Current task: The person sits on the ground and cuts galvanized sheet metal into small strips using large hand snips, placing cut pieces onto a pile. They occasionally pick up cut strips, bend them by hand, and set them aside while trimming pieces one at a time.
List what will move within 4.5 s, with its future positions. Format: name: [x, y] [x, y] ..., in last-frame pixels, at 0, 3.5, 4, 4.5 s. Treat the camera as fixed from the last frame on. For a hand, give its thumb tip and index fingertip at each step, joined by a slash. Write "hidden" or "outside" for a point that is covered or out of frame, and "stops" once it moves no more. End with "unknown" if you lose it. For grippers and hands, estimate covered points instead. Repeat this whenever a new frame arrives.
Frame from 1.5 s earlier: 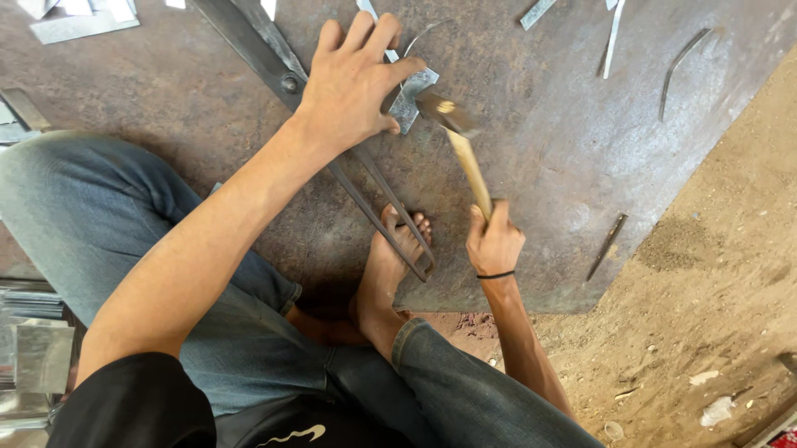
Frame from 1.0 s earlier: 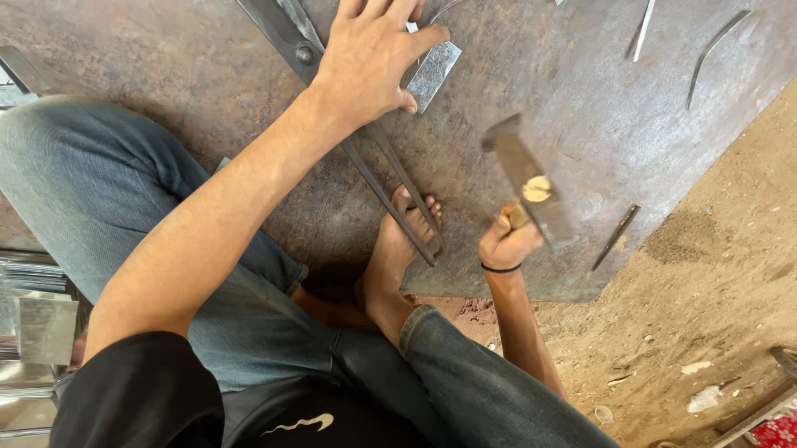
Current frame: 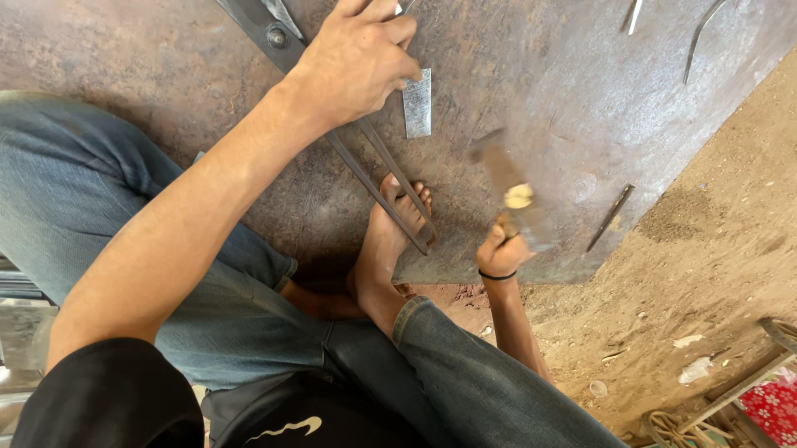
wooden-handled hammer: [512, 207] [512, 155] stops
large iron hand snips: [294, 57] [334, 70] [332, 62] [304, 73]
galvanized metal strip: [418, 102] hidden outside hidden
right hand: [497, 220]/[500, 215] [353, 150]/[372, 160] [352, 147]/[354, 152] [335, 164]/[362, 145]

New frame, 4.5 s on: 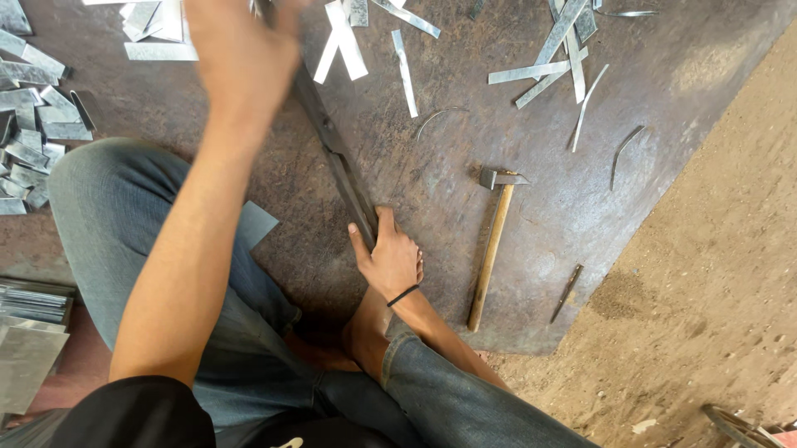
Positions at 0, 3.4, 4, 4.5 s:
large iron hand snips: [336, 156] [353, 147] [346, 154] [346, 154]
galvanized metal strip: hidden [321, 83] [355, 90] [401, 148]
right hand: [353, 227]/[376, 214] [370, 218]/[381, 222] [371, 234]/[414, 180] [400, 189]/[407, 117]

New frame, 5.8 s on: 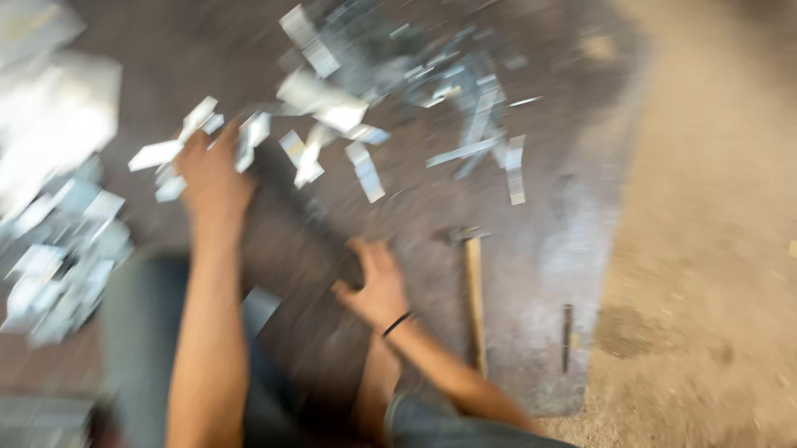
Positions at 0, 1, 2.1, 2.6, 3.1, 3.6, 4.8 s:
galvanized metal strip: hidden [363, 203] [375, 189] hidden hidden hidden hidden
left hand: [243, 174]/[237, 125] [360, 197]/[363, 187] [370, 194]/[374, 187] [208, 177]/[200, 171] [230, 234]/[210, 214] [184, 194]/[187, 181] [290, 158]/[272, 148]
right hand: [336, 289]/[352, 243] [362, 238]/[377, 165] [383, 199]/[389, 185] [354, 217]/[353, 202] [359, 227]/[360, 214] [378, 236]/[377, 222] [306, 197]/[267, 126]

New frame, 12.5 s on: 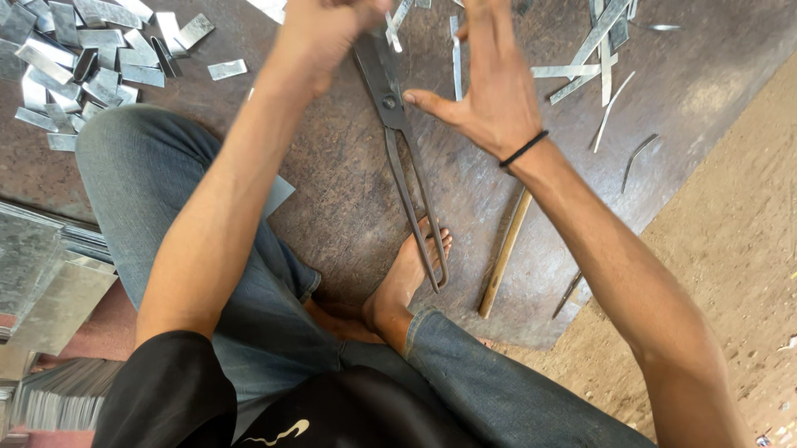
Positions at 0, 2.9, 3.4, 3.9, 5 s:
right hand: [410, 100]/[464, 2] [437, 77]/[440, 58] [449, 60]/[483, 21] [467, 53]/[461, 43] [425, 83]/[429, 59]

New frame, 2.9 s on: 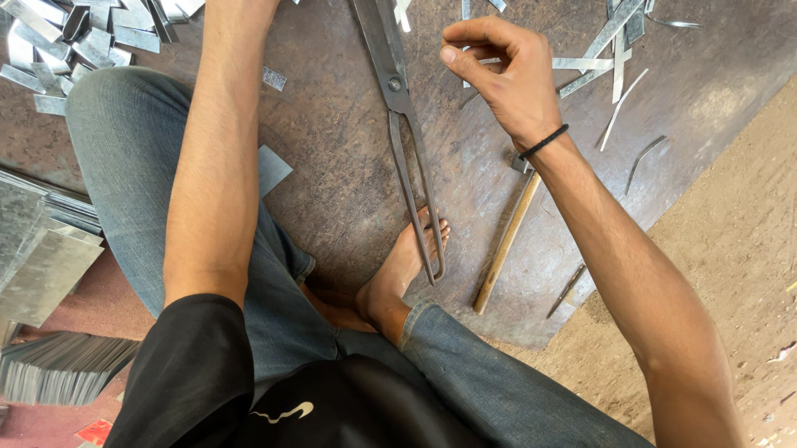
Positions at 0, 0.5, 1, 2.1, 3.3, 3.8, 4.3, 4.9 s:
galvanized metal strip: hidden hidden hidden hidden hidden hidden [414, 54] [425, 19]
right hand: [445, 57]/[448, 38] [458, 41]/[496, 1] [477, 32]/[471, 23] [432, 62]/[437, 37] [404, 60]/[403, 41] [407, 36]/[406, 16] [418, 94]/[447, 5] [443, 19]/[452, 13]

